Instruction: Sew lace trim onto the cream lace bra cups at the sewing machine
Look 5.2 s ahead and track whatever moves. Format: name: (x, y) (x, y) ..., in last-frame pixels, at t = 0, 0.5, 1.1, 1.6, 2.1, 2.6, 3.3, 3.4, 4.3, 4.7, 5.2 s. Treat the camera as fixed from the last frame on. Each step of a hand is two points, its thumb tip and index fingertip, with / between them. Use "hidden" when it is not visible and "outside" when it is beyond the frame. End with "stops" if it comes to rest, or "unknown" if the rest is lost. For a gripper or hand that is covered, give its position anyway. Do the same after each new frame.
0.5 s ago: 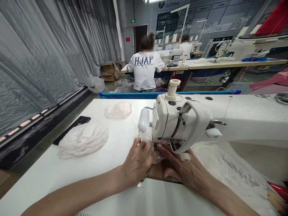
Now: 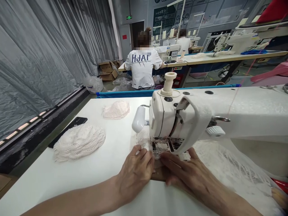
cream lace bra cup: (152, 148) (152, 147) (143, 180) outside hidden hidden hidden hidden hidden hidden hidden
left hand: (154, 163)/(154, 162) (153, 162)/(152, 160) (144, 200)/(142, 207) (144, 213)/(132, 204) unknown
right hand: (166, 178)/(161, 162) (169, 165)/(167, 163) (160, 178)/(158, 163) (151, 201)/(155, 198) unknown

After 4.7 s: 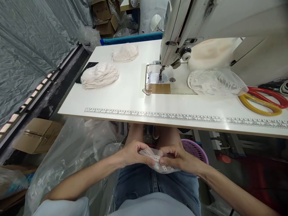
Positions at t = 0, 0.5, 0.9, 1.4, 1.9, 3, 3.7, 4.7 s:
cream lace bra cup: (158, 161) (159, 163) (154, 157) stops
left hand: (156, 165)/(153, 159) (153, 160)/(148, 157) (158, 156)/(152, 157) (155, 161)/(150, 158) (150, 156)/(143, 147) (147, 150)/(146, 151) (147, 153)/(146, 143) (155, 163)/(152, 160)
right hand: (159, 163)/(160, 166) (173, 176)/(169, 173) (155, 159)/(156, 160) (156, 158)/(160, 163) (157, 157)/(162, 163) (156, 156)/(160, 163) (156, 158)/(161, 166) (154, 161)/(161, 165)

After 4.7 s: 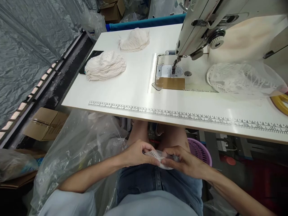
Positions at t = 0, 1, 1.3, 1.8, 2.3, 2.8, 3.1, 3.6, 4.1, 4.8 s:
cream lace bra cup: (159, 158) (160, 158) (160, 158) (163, 167) (182, 201) (170, 167) (169, 143) (162, 88) (168, 80) (165, 77)
left hand: (162, 165)/(158, 160) (160, 155)/(155, 155) (160, 161)/(155, 156) (166, 167)/(162, 159) (180, 189)/(172, 173) (183, 161)/(174, 152) (180, 132)/(171, 127) (168, 69)/(172, 71) (169, 73)/(173, 77) (169, 65)/(166, 72)
right hand: (161, 162)/(168, 166) (163, 163)/(166, 165) (163, 163)/(169, 165) (176, 183)/(178, 179) (196, 175)/(185, 161) (187, 154)/(177, 158) (207, 146)/(185, 142) (181, 83)/(174, 89) (184, 78)/(175, 84) (190, 72)/(179, 71)

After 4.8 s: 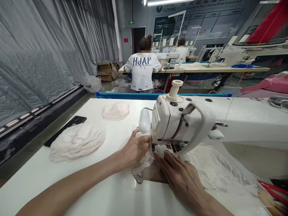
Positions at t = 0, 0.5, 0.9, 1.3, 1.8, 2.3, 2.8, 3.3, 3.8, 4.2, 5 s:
cream lace bra cup: (143, 160) (139, 150) (138, 148) (139, 142) (136, 209) outside hidden hidden outside outside outside
left hand: (146, 145)/(144, 153) (149, 167)/(150, 173) (149, 163)/(150, 169) (146, 158)/(149, 160) outside outside unknown
right hand: (167, 161)/(157, 154) (162, 171)/(155, 164) (163, 171)/(156, 164) (163, 168)/(157, 162) (153, 190)/(152, 173) outside unknown

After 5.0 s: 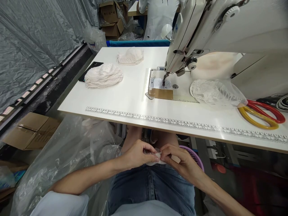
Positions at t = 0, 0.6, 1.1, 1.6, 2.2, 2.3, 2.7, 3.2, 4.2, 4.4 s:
cream lace bra cup: (157, 159) (157, 160) (159, 162) (159, 162) (162, 151) (163, 147) (151, 102) (153, 96) (157, 88) (158, 86)
left hand: (161, 159)/(160, 158) (160, 160)/(160, 159) (160, 158)/(160, 159) (159, 156)/(158, 158) (165, 144)/(161, 147) (165, 136)/(162, 139) (163, 90)/(161, 90) (165, 91)/(163, 87) (156, 83)/(160, 86) (161, 82)/(164, 85)
right hand: (162, 156)/(161, 161) (163, 158)/(162, 164) (161, 156)/(159, 154) (162, 163)/(165, 165) (165, 145)/(170, 153) (167, 138)/(171, 148) (178, 95)/(173, 98) (177, 93)/(166, 93) (170, 93)/(165, 88) (171, 93)/(166, 87)

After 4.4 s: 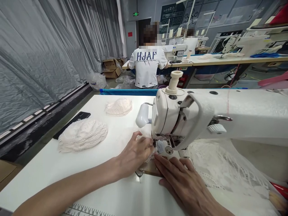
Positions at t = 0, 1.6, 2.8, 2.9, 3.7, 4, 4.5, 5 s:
cream lace bra cup: (145, 156) (142, 140) outside outside hidden outside outside (131, 174)
left hand: (148, 150)/(152, 152) (148, 149)/(149, 151) outside outside unknown
right hand: (162, 174)/(155, 158) (159, 175)/(156, 159) outside outside unknown

